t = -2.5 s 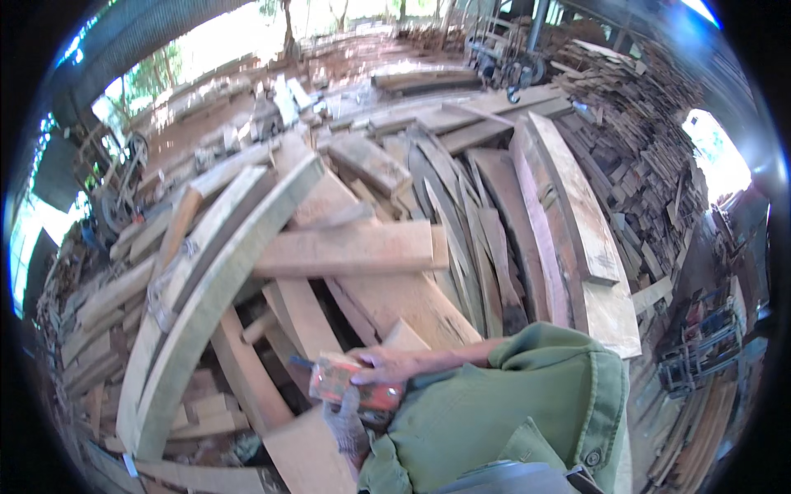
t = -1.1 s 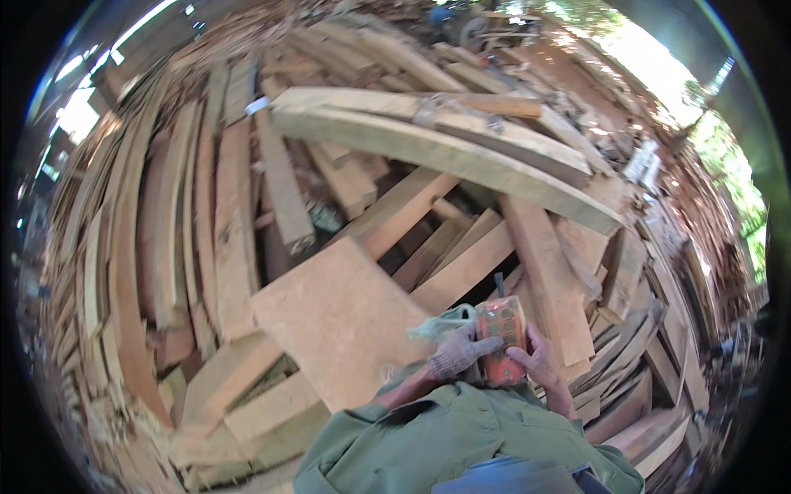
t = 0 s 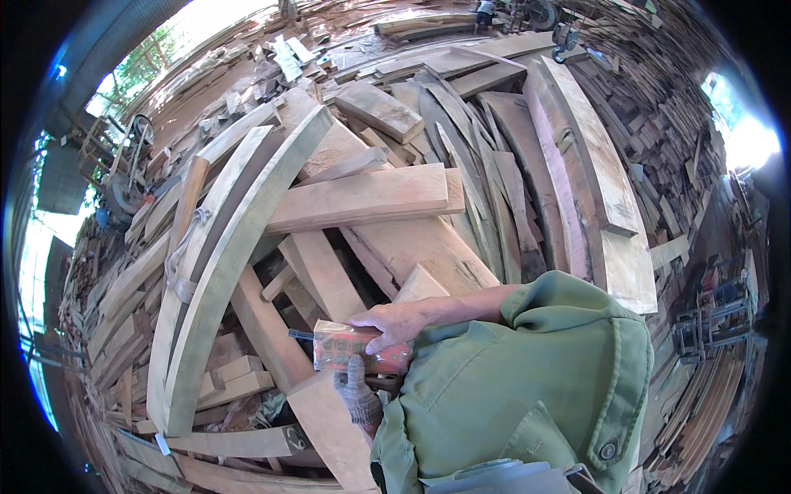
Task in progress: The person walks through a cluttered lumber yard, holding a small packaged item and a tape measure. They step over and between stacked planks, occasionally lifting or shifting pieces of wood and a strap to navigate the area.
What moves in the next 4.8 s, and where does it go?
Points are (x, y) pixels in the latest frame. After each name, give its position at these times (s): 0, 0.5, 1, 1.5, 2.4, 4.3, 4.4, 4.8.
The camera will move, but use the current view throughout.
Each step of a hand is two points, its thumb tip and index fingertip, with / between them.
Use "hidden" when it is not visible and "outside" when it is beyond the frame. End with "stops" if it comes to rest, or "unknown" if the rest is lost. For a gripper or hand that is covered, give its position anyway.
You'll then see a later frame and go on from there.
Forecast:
orange plastic-wrapped remote control: (360, 348) (359, 348) (358, 348) (355, 349) (354, 349) (346, 449) (340, 455) (303, 483)
pale green lifting strap: hidden hidden hidden hidden hidden (354, 484) (348, 487) outside
left hand: (355, 359)/(352, 348) (353, 358)/(354, 348) (353, 359)/(351, 348) (353, 361)/(352, 352) (351, 361)/(350, 352) (350, 457)/(340, 451) (344, 461)/(334, 455) (308, 485)/(305, 482)
right hand: (373, 354)/(338, 326) (369, 354)/(343, 328) (370, 353)/(336, 324) (369, 353)/(333, 326) (368, 351)/(333, 328) (352, 449)/(321, 441) (346, 453)/(314, 444) (299, 482)/(280, 477)

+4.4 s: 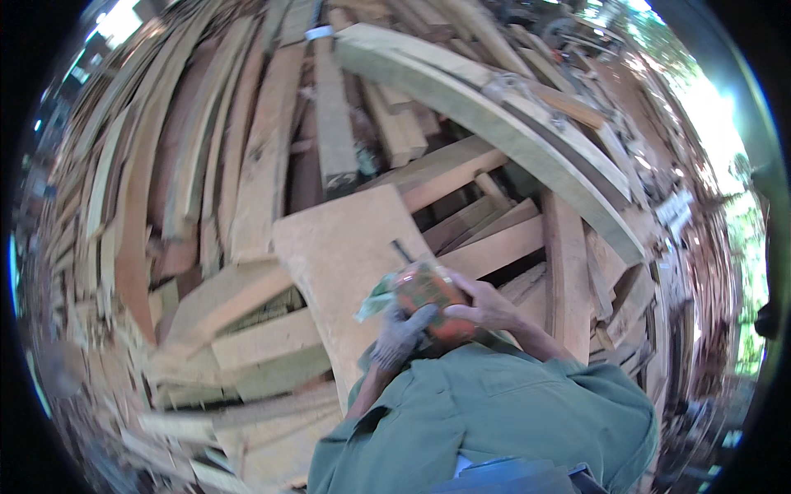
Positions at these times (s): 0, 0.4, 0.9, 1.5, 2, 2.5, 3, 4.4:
orange plastic-wrapped remote control: (434, 304) (373, 235) (288, 174) (233, 130) (223, 112) (208, 108) (220, 75) (256, 19)
pale green lifting strap: (377, 299) (311, 235) (259, 178) (210, 146) (207, 113) (208, 93) (209, 80) (245, 23)
left hand: (429, 310)/(424, 291) (369, 241)/(363, 232) (284, 178)/(288, 179) (230, 132)/(234, 135) (220, 112)/(223, 114) (206, 108)/(209, 108) (218, 76)/(220, 77) (254, 17)/(256, 19)
right hand: (447, 317)/(443, 273) (385, 238)/(378, 205) (293, 174)/(291, 155) (233, 126)/(237, 117) (224, 110)/(230, 104) (208, 106)/(216, 100) (220, 74)/(226, 69) (256, 17)/(259, 16)

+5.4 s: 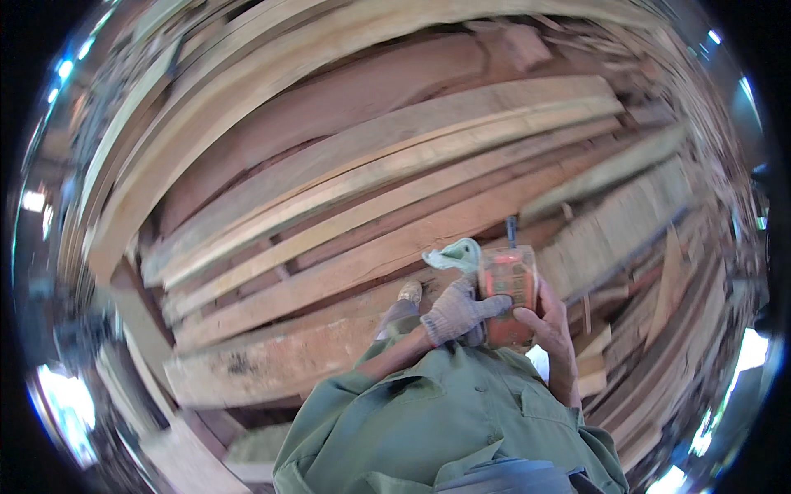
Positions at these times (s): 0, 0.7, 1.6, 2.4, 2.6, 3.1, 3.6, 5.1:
orange plastic-wrapped remote control: (509, 295) (484, 273) (429, 301) (470, 309) (470, 312) (472, 311) (474, 296) (478, 292)
pale green lifting strap: (454, 256) (415, 280) (354, 328) (396, 301) (408, 293) (438, 272) (403, 279) (397, 290)
left hand: (508, 302)/(505, 279) (484, 280)/(468, 264) (424, 311)/(410, 295) (460, 310)/(463, 291) (466, 314)/(467, 296) (468, 313)/(468, 290) (473, 305)/(469, 286) (474, 298)/(464, 281)
right hand: (518, 313)/(525, 271) (502, 283)/(483, 241) (442, 309)/(420, 271) (471, 325)/(479, 282) (475, 328)/(489, 285) (476, 325)/(490, 282) (484, 308)/(485, 268) (490, 299)/(481, 261)

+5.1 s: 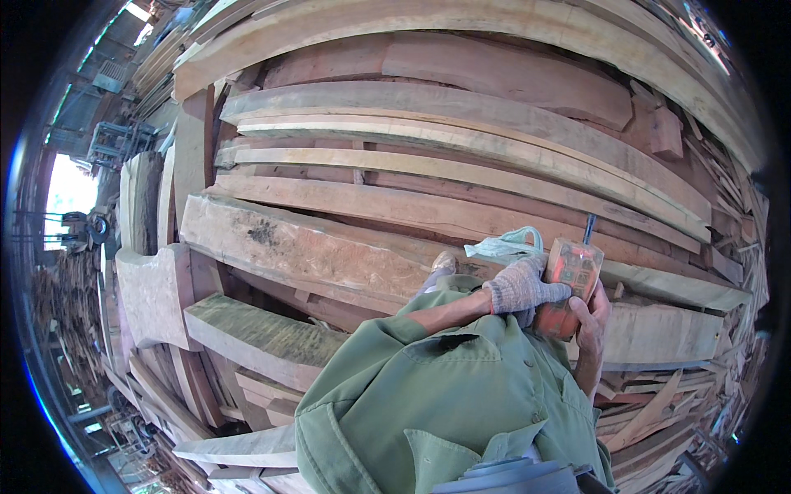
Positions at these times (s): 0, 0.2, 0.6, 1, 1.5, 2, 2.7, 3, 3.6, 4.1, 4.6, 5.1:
orange plastic-wrapped remote control: (567, 289) (567, 292) (551, 295) (564, 331) (601, 389) (622, 405) (677, 392) (699, 404) (715, 395) (732, 381) (746, 368) (747, 364)
pale green lifting strap: (507, 246) (508, 246) (490, 240) (505, 262) (563, 284) (629, 275) (663, 282) (692, 295) (713, 310) (719, 303) (714, 304) (708, 307)
left hand: (565, 291)/(558, 275) (563, 296)/(558, 281) (549, 296)/(551, 275) (569, 318)/(568, 310) (635, 323)/(640, 315) (694, 314)/(697, 311) (723, 314)/(723, 313) (740, 324)/(741, 323) (750, 330)/(750, 329) (750, 323)/(750, 321) (745, 323)/(745, 321) (739, 320)/(738, 319)
right hand: (576, 299)/(581, 268) (577, 296)/(578, 269) (567, 293)/(563, 277) (582, 333)/(579, 319) (611, 401)/(613, 388) (623, 419)/(626, 409) (676, 403)/(679, 395) (698, 411)/(700, 403) (714, 402)/(715, 396) (733, 384)/(732, 381) (747, 369)/(745, 368) (748, 367)/(747, 364)

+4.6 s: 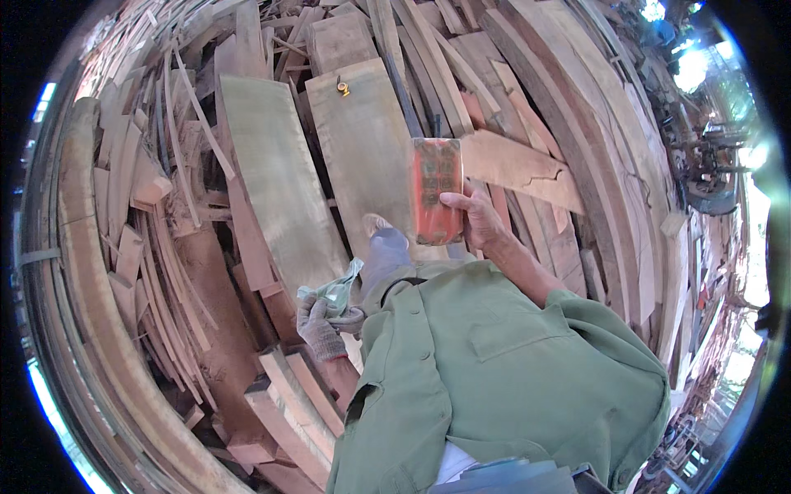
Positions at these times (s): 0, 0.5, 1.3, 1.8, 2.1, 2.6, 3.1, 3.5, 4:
orange plastic-wrapped remote control: (438, 190) (391, 71) outside outside (258, 1) outside outside (294, 1) outside
pale green lifting strap: (336, 294) (335, 239) (338, 161) (361, 139) (364, 125) (372, 132) (374, 165) stops
left hand: (321, 300)/(315, 292) (310, 221)/(310, 217) (320, 116)/(318, 113) (358, 75)/(360, 82) (371, 52)/(372, 60) (373, 74)/(375, 80) (339, 96)/(344, 101) (345, 83)/(352, 87) (345, 90)/(357, 100)
right hand: (446, 194)/(436, 176) (398, 61)/(388, 67) outside outside outside/(254, 4) outside outside outside/(293, 3) outside

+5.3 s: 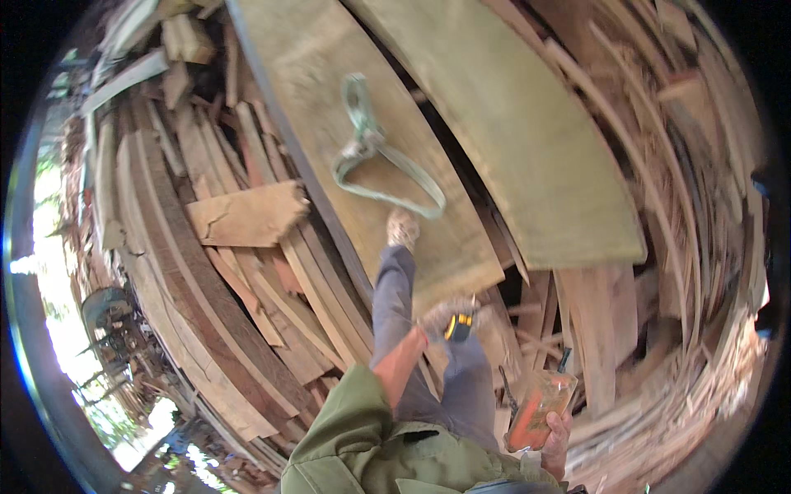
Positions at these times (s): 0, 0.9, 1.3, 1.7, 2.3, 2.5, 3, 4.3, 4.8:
orange plastic-wrapped remote control: (540, 411) (297, 166) (227, 46) outside hidden hidden hidden hidden hidden
yellow and black tape measure: (459, 327) (234, 268) (226, 193) (186, 78) (188, 27) (182, 27) (191, 9) (177, 27) (181, 6)
left hand: (471, 304)/(474, 309) (213, 236)/(224, 236) (210, 165)/(218, 164) (183, 60)/(189, 57) (184, 16)/(193, 12) (185, 12)/(192, 9) outside (174, 16)/(184, 17) outside
right hand: (553, 416)/(547, 395) (302, 144)/(312, 134) (229, 25)/(238, 33) outside unknown

